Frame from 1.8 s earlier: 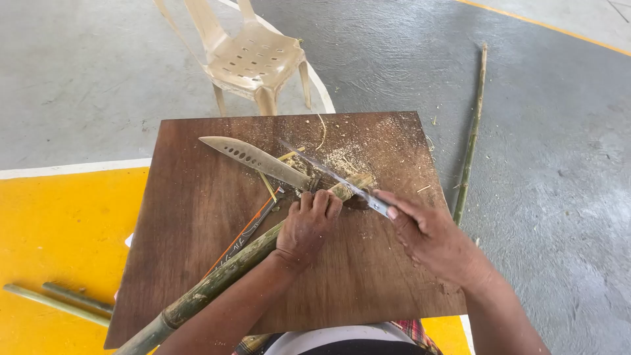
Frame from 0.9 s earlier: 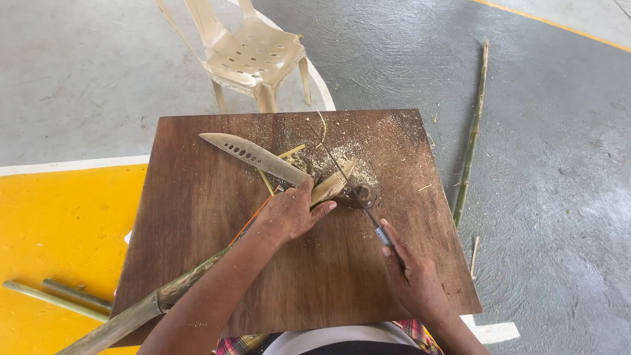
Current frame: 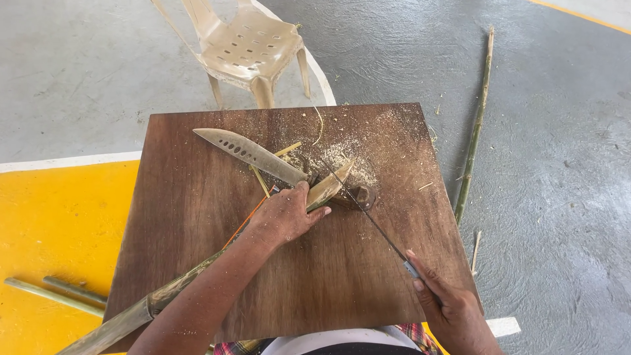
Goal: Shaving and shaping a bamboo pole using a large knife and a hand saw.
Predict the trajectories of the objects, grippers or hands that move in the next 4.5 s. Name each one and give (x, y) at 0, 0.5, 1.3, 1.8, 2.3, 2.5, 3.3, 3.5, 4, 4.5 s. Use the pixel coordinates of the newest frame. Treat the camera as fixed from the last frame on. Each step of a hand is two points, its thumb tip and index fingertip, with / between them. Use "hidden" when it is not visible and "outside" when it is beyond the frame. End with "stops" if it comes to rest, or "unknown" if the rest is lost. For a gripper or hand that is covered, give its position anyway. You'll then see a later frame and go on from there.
thick green bamboo pole: (168, 294) (161, 291) (176, 257) (175, 259) (181, 264) (184, 265) (174, 275) (170, 275) (178, 280) (187, 269)
large knife with perforated blade: (277, 167) (277, 167) (277, 167) (277, 167) (277, 167) (277, 167) (256, 154) (260, 148) (337, 190) (306, 181)
hand saw with gray handle: (389, 242) (370, 216) (389, 169) (383, 176) (390, 184) stops
left hand: (327, 211)/(302, 198) (323, 210)/(309, 216) (343, 246)/(330, 217) (336, 245)/(330, 221) (324, 229)/(333, 203) (323, 233)/(335, 204) (354, 250)/(339, 224) (353, 253)/(342, 226) (361, 268)/(351, 240) (372, 296)/(370, 263)
right hand: (416, 283)/(412, 256) (387, 245)/(378, 213) (397, 211)/(399, 183) (394, 212)/(400, 199) (366, 245)/(374, 208) (363, 251)/(371, 208) (300, 181)/(303, 145) (302, 178)/(299, 146) (374, 231)/(367, 201) (399, 211)/(420, 178)

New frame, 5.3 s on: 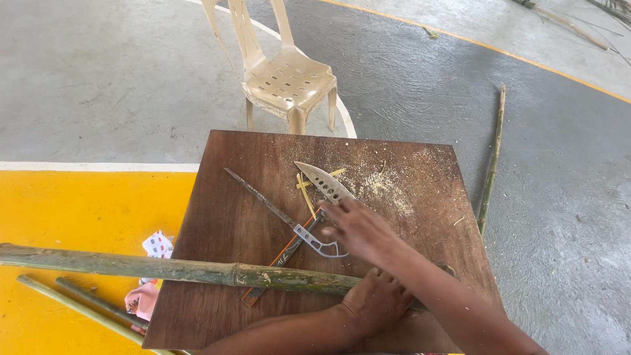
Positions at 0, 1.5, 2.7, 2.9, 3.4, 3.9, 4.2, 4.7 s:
thick green bamboo pole: (222, 273) (366, 187) (402, 177) (402, 171) (400, 169) (404, 171) stops
large knife with perforated blade: (337, 194) (337, 194) (337, 194) (337, 194) (405, 242) (449, 229) (424, 218) (436, 190)
left hand: (406, 304)/(417, 280) (499, 324)/(514, 332) (348, 255)/(337, 242) (344, 252)/(335, 247) (326, 225)/(346, 242) (356, 267)/(356, 259) (360, 273)/(349, 252) (358, 275)/(350, 256)
right hand: (323, 233)/(320, 204) (422, 226)/(380, 207) (370, 277)/(396, 222) (369, 289)/(383, 232) (464, 308)/(460, 264) (487, 303)/(499, 260) (472, 267)/(472, 229) (480, 212)/(483, 201)

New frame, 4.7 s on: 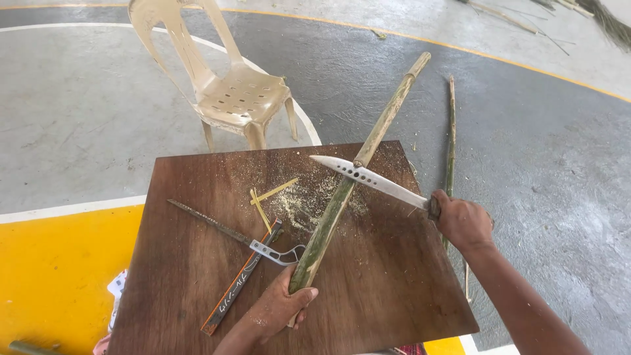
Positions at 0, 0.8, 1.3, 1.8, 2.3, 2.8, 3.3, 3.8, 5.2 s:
thick green bamboo pole: (354, 176) (351, 175) (367, 188) (375, 185) (385, 191) (395, 200) (392, 200) (394, 203) (393, 191)
large knife with perforated blade: (396, 190) (383, 234) (420, 209) (419, 200) (406, 238) (423, 220) (423, 204) (417, 223) (430, 196)
left hand: (316, 291)/(310, 272) (314, 297)/(309, 266) (313, 317)/(310, 275) (323, 303)/(320, 276) (321, 316)/(317, 284) (319, 318)/(314, 289) (330, 310)/(325, 290) (326, 315)/(321, 296) (334, 311)/(328, 286)
right hand: (433, 208)/(436, 197) (434, 241)/(420, 216) (465, 236)/(469, 223) (461, 218)/(466, 219) (456, 254)/(461, 253) (457, 257)/(457, 249) (468, 229)/(469, 231) (467, 250)/(466, 249) (472, 218)/(473, 214)

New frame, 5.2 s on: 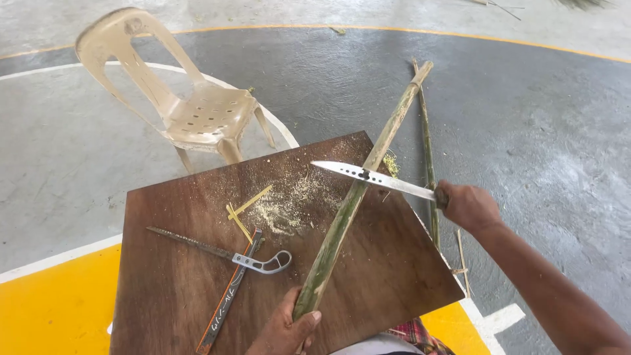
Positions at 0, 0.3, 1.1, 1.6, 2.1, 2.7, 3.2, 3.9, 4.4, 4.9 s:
thick green bamboo pole: (360, 187) (355, 189) (362, 196) (358, 189) (368, 196) (366, 203) (367, 195) (353, 201) (366, 206) (367, 205)
large knife with perforated blade: (399, 185) (389, 190) (408, 172) (370, 232) (390, 202) (387, 222) (396, 193) (375, 183) (360, 187) (362, 186)
hand saw with gray handle: (224, 254) (224, 254) (224, 254) (224, 254) (224, 254) (224, 254) (224, 254) (224, 254) (221, 268) (181, 279)
orange and black saw sleeve: (230, 293) (230, 293) (230, 293) (230, 293) (230, 293) (230, 293) (230, 293) (230, 293) (230, 293) (200, 283)
left hand: (319, 316)/(314, 292) (318, 313)/(314, 293) (307, 320)/(295, 291) (314, 312)/(307, 286) (315, 322)/(314, 302) (318, 326)/(310, 303) (320, 319)/(314, 296) (306, 311)/(314, 300) (284, 286)/(273, 264) (212, 311)/(193, 300)
right hand: (441, 200)/(441, 195) (437, 206)/(439, 205) (441, 195)/(451, 197) (415, 231)/(403, 213) (436, 230)/(432, 226) (430, 239)/(427, 227) (445, 199)/(454, 200) (372, 228)/(368, 221) (348, 242)/(348, 232) (350, 240)/(349, 232)

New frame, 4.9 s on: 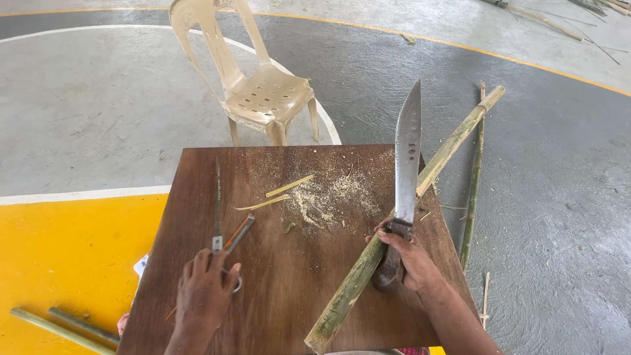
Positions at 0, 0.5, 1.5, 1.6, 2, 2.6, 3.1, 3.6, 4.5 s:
thick green bamboo pole: (406, 207) (406, 201) (359, 174) (360, 174) (357, 178) (355, 179) (355, 184) stops
large knife with perforated blade: (405, 187) (392, 185) (364, 241) (365, 233) (371, 206) (368, 229) (398, 189) (376, 206) (364, 224)
orange and black saw sleeve: (234, 240) (208, 257) stops
left hand: (238, 268)/(223, 254) (314, 296)/(309, 270) (317, 293)/(307, 267) (317, 291)/(307, 266) (314, 293)/(308, 265) (307, 297)/(307, 263) (303, 301)/(303, 268) (309, 305)/(305, 266) (311, 303)/(297, 265)
right hand: (381, 237)/(381, 229) (371, 233)/(374, 225) (391, 260)/(412, 241) (390, 251)/(415, 230) (398, 216)/(415, 217) (399, 232)/(419, 227) (417, 208)/(436, 213) (404, 217)/(420, 215) (396, 233)/(412, 223)

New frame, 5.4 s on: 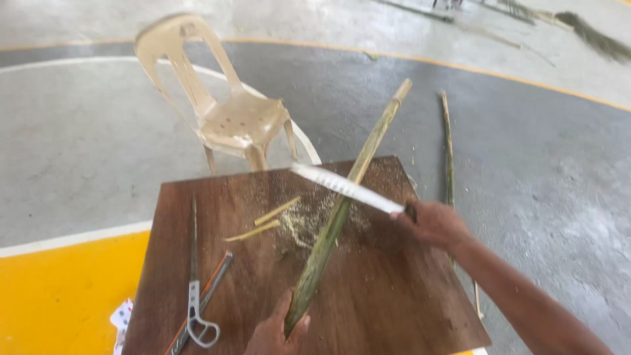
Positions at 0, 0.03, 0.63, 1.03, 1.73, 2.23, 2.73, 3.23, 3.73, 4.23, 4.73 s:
large knife with perforated blade: (372, 198) (362, 207) (353, 231) (366, 205) (370, 199) (355, 239) (377, 208) (377, 210) (378, 208) (341, 240) (361, 183)
left hand: (304, 313)/(288, 288) (304, 314)/(289, 288) (304, 313)/(286, 285) (306, 320)/(287, 285) (292, 322)/(281, 277) (291, 319)/(280, 278) (293, 318)/(277, 283) (301, 306)/(279, 282) (314, 292)/(296, 265) (317, 292)/(296, 277) (314, 286)/(295, 275)
right hand: (388, 221)/(402, 215) (386, 222)/(402, 216) (387, 240)/(401, 236) (394, 222)/(405, 222) (392, 227)/(397, 216) (389, 248)/(403, 239) (390, 231)/(410, 230) (395, 234)/(408, 208) (393, 232)/(403, 214) (365, 247)/(384, 237) (376, 208)/(394, 208)

